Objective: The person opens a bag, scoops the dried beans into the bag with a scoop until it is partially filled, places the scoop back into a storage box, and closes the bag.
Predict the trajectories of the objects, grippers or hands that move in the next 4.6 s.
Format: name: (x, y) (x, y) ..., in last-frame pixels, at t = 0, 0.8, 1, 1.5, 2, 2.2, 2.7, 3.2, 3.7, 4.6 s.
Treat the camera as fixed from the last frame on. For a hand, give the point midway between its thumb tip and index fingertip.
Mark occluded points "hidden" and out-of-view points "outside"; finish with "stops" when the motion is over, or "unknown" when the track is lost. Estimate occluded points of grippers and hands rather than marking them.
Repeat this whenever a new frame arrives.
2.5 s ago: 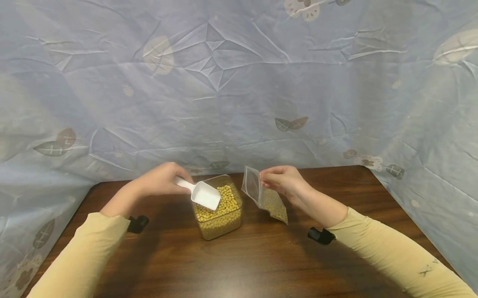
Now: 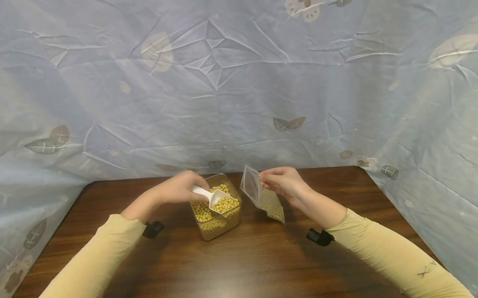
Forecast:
white plastic scoop: (218, 199) (214, 197) (211, 196) (209, 190) (216, 179) (223, 177) (234, 178) (242, 181) (243, 180) (237, 177)
left hand: (208, 198) (201, 196) (197, 196) (195, 192) (201, 181) (208, 178) (220, 178) (227, 178) (229, 177) (223, 174)

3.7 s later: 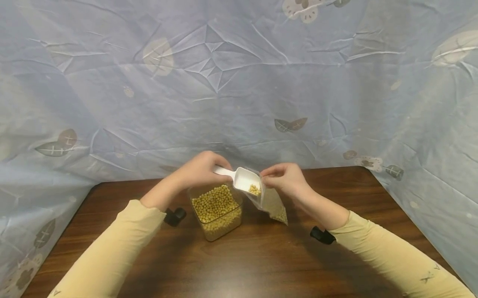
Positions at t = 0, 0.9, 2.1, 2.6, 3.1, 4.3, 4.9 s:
white plastic scoop: (244, 180) (238, 177) (209, 191) (205, 194) (214, 200) (220, 204) (219, 198)
left hand: (231, 178) (224, 175) (197, 187) (193, 189) (205, 196) (210, 202) (207, 197)

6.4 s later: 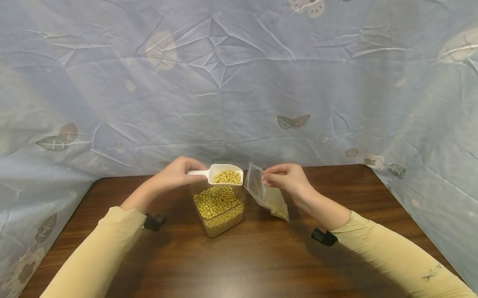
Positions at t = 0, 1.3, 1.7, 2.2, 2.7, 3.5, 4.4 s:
white plastic scoop: (222, 175) (246, 180) (243, 180) (232, 180) (219, 179) (207, 189) (217, 201)
left hand: (208, 177) (232, 180) (229, 180) (217, 180) (205, 179) (195, 188) (211, 198)

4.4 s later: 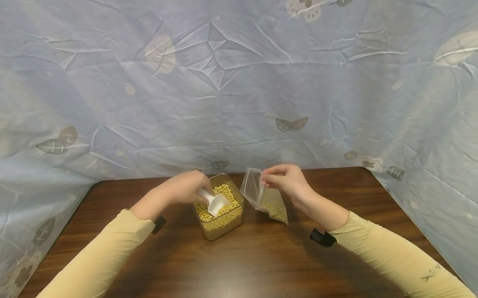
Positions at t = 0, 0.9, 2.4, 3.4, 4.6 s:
white plastic scoop: (216, 204) (220, 205) (216, 197) (209, 191) (240, 182)
left hand: (210, 201) (213, 205) (202, 197) (196, 194) (227, 181)

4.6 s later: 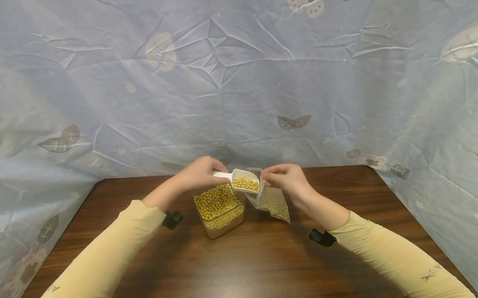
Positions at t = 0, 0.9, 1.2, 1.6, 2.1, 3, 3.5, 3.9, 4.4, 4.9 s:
white plastic scoop: (241, 180) (241, 180) (234, 180) (223, 179) (209, 185) (218, 200) (222, 203) (223, 202) (221, 197) (218, 196)
left hand: (229, 180) (227, 181) (220, 183) (208, 182) (196, 186) (208, 197) (215, 204) (214, 203) (211, 197) (205, 196)

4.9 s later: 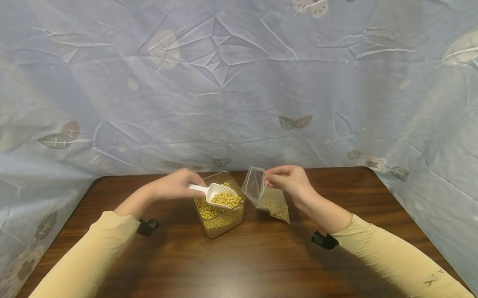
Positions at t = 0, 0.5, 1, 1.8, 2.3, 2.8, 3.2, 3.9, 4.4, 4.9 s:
white plastic scoop: (218, 195) (216, 194) (214, 192) (242, 179) (245, 181) (237, 179) (228, 180) (213, 187) (212, 194) (222, 202)
left hand: (205, 194) (202, 194) (201, 192) (228, 180) (232, 180) (224, 180) (214, 182) (201, 187) (201, 193) (211, 200)

